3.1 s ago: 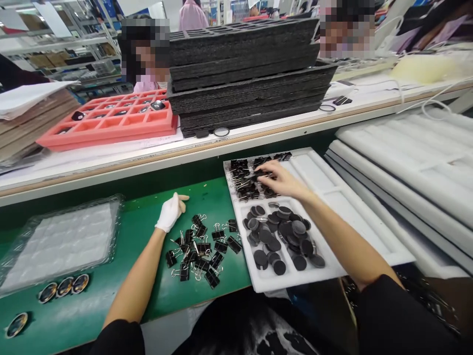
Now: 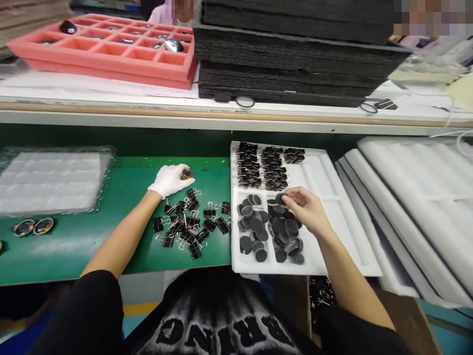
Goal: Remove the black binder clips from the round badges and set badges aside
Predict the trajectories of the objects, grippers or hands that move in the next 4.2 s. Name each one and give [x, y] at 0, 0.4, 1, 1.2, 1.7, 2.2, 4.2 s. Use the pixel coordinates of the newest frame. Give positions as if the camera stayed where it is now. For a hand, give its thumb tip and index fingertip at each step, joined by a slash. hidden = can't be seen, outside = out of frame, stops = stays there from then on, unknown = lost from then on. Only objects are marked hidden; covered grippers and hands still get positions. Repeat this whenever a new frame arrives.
round metal-rimmed badge: [187, 175] [191, 179] [187, 182] [187, 182] [185, 181] [187, 185] [185, 186]
dark round pad: [282, 199] [207, 180] [196, 179] [196, 180] [195, 179] [197, 185] [193, 182]
black binder clip: hidden hidden hidden hidden [210, 185] [213, 187] [185, 182]
left hand: [215, 179]/[209, 170] [222, 183]/[219, 172] [221, 181]/[220, 168] [221, 181]/[215, 163] [218, 181]/[216, 159] [220, 187]/[221, 163] [213, 183]/[210, 173]
right hand: [299, 194]/[302, 194] [233, 179]/[231, 181] [232, 182]/[219, 181] [223, 181]/[217, 179] [230, 178]/[234, 183] [224, 153]/[227, 153] [218, 156]/[222, 156]

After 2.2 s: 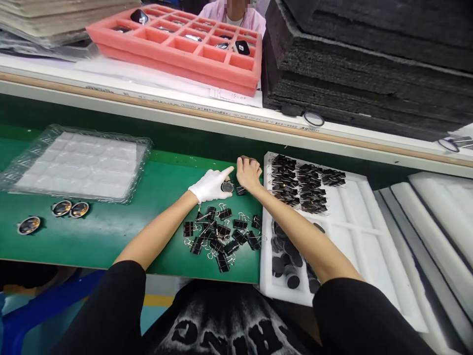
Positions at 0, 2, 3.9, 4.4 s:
round metal-rimmed badge: [227, 187] [222, 182] [219, 174] [306, 181]
dark round pad: [227, 186] [222, 181] [219, 172] [307, 179]
black binder clip: [241, 190] [215, 181] [213, 173] [299, 181]
black binder clip: hidden [235, 183] [224, 172] [309, 180]
left hand: [250, 192]/[254, 168] [243, 187]/[240, 175] unknown
right hand: [259, 158]/[260, 157] [254, 160]/[256, 160] [244, 177]/[242, 173] [327, 189]/[321, 182]

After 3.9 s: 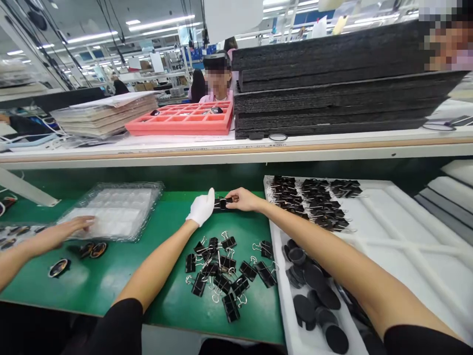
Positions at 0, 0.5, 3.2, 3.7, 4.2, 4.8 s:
round metal-rimmed badge: [222, 205] [302, 197] hidden hidden hidden hidden
round metal-rimmed badge: [98, 249] hidden [121, 282] [193, 249] [220, 218] [239, 211]
dark round pad: [222, 203] [302, 195] hidden hidden hidden hidden
black binder clip: [217, 205] [294, 198] hidden hidden hidden hidden
black binder clip: [228, 204] [308, 196] hidden hidden hidden hidden
right hand: [246, 205]/[244, 202] [327, 201]/[318, 195] unknown

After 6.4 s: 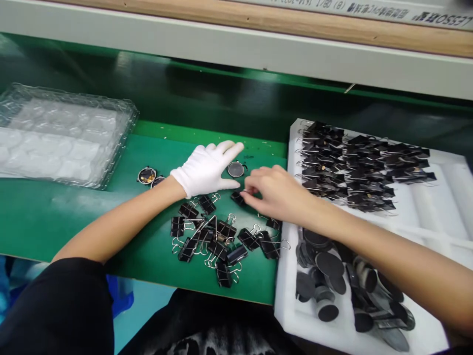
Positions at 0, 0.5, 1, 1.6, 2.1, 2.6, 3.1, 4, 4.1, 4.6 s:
round metal-rimmed badge: [236, 171] [232, 169] [235, 168] [242, 165] [241, 171] [236, 160] [236, 165] [244, 168] stops
dark round pad: [236, 170] [232, 168] [235, 167] [242, 165] [241, 170] [236, 160] [236, 164] [244, 167] [245, 166] [245, 162]
black binder clip: [239, 198] [248, 172] [248, 171] [254, 167] [243, 163] [227, 163] [225, 163] [232, 168] [235, 167] [237, 165]
black binder clip: [274, 221] [274, 221] [274, 221] [274, 221] [274, 221] [253, 169] [251, 170] [255, 169] stops
left hand: [253, 177]/[256, 155] [254, 176]/[245, 162] [255, 176]/[246, 164] [263, 176]/[255, 163] [261, 176]/[255, 155] [251, 175]/[246, 155] [246, 171]/[242, 161] [252, 176]/[255, 166] [253, 176]/[256, 167] [257, 161]/[254, 157]
right hand: [263, 191]/[271, 197] [264, 156]/[277, 159] [272, 125]/[271, 130] [273, 132]/[277, 131] [280, 192]/[277, 186] [275, 164]/[274, 167] [266, 127]/[267, 135] [277, 129]/[273, 138] [277, 130]/[273, 139] [280, 116]/[264, 141]

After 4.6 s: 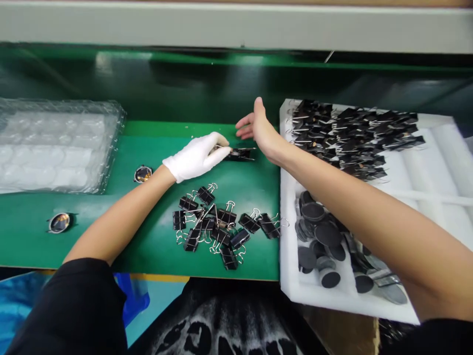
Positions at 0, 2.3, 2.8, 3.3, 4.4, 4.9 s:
round metal-rimmed badge: [143, 175] [151, 194] [227, 160] [227, 161] [226, 157] [231, 158]
dark round pad: hidden hidden [242, 162] [228, 159] [226, 156] [232, 157]
black binder clip: [205, 195] [205, 195] [205, 195] [205, 195] [243, 158] [248, 158]
left hand: [250, 149]/[246, 146] [184, 195]/[183, 174] [258, 164]/[249, 148] [254, 161]/[249, 149] [251, 164]/[245, 144] [252, 163]/[248, 149]

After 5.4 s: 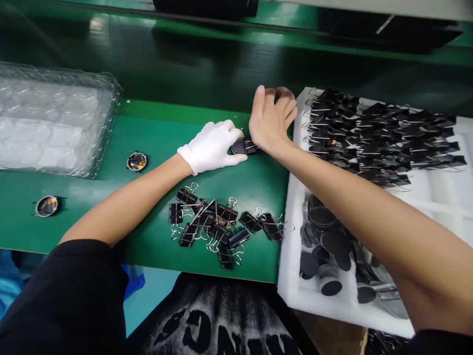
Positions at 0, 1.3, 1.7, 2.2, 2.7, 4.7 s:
round metal-rimmed badge: [239, 147] [236, 145] [242, 146] [242, 129] [240, 139] hidden
round metal-rimmed badge: [137, 161] [137, 161] [137, 161] [137, 161] [137, 161] [160, 149]
dark round pad: [239, 146] [236, 144] [242, 145] [242, 127] [241, 136] hidden
black binder clip: [251, 147] [224, 144] [230, 144] [233, 131] [225, 138] hidden
black binder clip: [250, 222] [255, 150] [254, 147] [250, 127] [250, 139] hidden
left hand: [264, 155]/[256, 138] [249, 153]/[242, 136] [255, 155]/[249, 138] [257, 137]/[250, 138] [235, 100]/[240, 146] [203, 154]/[193, 137]
right hand: [281, 87]/[279, 94] [272, 98]/[271, 105] [286, 96]/[278, 108] [274, 89]/[267, 110] [272, 150]/[270, 142] [385, 239]/[369, 220]

